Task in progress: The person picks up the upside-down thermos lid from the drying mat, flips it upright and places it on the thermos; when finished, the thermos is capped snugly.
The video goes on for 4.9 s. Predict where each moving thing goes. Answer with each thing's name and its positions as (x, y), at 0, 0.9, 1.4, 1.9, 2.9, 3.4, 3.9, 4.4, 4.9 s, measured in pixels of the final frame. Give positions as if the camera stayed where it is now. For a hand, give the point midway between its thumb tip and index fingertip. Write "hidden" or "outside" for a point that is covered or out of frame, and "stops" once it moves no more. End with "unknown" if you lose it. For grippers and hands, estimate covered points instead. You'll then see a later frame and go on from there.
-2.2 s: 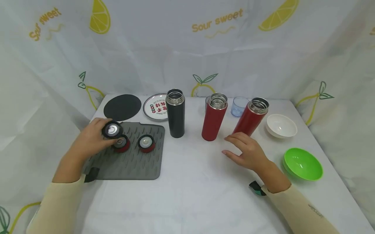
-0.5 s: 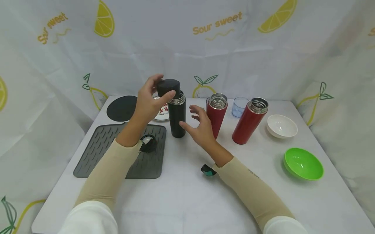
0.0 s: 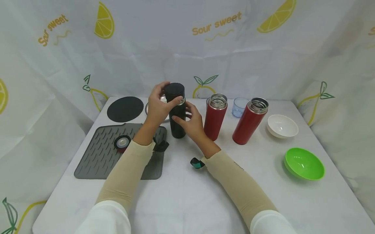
left hand: (179, 89) (181, 91) (173, 93) (179, 93) (168, 94) (178, 93) (170, 92) (173, 94) (183, 94)

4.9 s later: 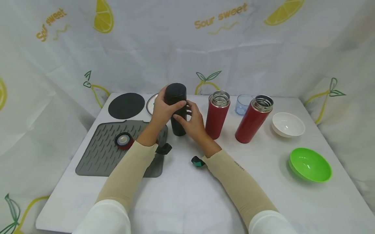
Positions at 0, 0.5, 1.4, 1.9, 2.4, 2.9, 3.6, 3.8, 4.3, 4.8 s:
red thermos lid with steel top: (124, 141) (124, 141) (124, 141) (124, 141) (123, 140) (130, 133) (193, 135) (202, 137) (208, 135) (205, 135)
left hand: (183, 92) (175, 94) (182, 92) (163, 106) (131, 137) (139, 134) (200, 134) (211, 135) (206, 127) (207, 128)
right hand: (184, 107) (183, 107) (184, 107) (184, 109) (188, 119) (198, 126) (208, 133) (210, 132) (215, 130) (209, 132)

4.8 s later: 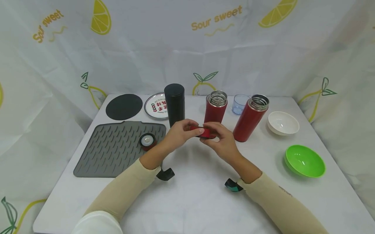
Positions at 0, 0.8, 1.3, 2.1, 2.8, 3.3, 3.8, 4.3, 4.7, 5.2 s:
red thermos lid with steel top: (205, 133) (215, 90) (220, 92) (219, 95) stops
left hand: (205, 127) (219, 87) (225, 90) (215, 94) (224, 92) (221, 94) (219, 94) (226, 96) (221, 95) (227, 93)
right hand: (207, 131) (222, 112) (219, 112) stops

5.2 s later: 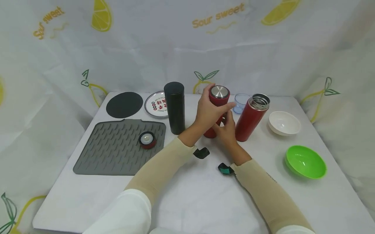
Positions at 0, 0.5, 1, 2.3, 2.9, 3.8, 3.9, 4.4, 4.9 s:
red thermos lid with steel top: (147, 140) (147, 140) (147, 140) (147, 140) (165, 134) (204, 130) (203, 130) (207, 114) (259, 100)
left hand: (228, 92) (224, 93) (224, 94) (153, 129) (173, 135) (203, 123) (204, 125) (216, 111) (264, 100)
right hand: (219, 113) (218, 112) (219, 112) (218, 113) (220, 127) (211, 129) (209, 129) (235, 119) (265, 107)

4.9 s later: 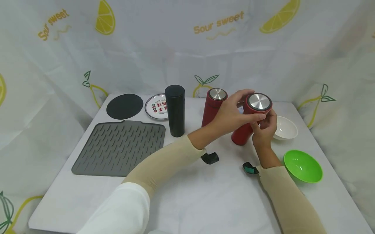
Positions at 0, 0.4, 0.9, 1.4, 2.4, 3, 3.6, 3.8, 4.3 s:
left hand: (263, 104) (267, 98) (268, 99) (266, 100) (265, 101) (264, 100) (254, 99) (261, 99) (260, 101)
right hand: (263, 111) (256, 114) stops

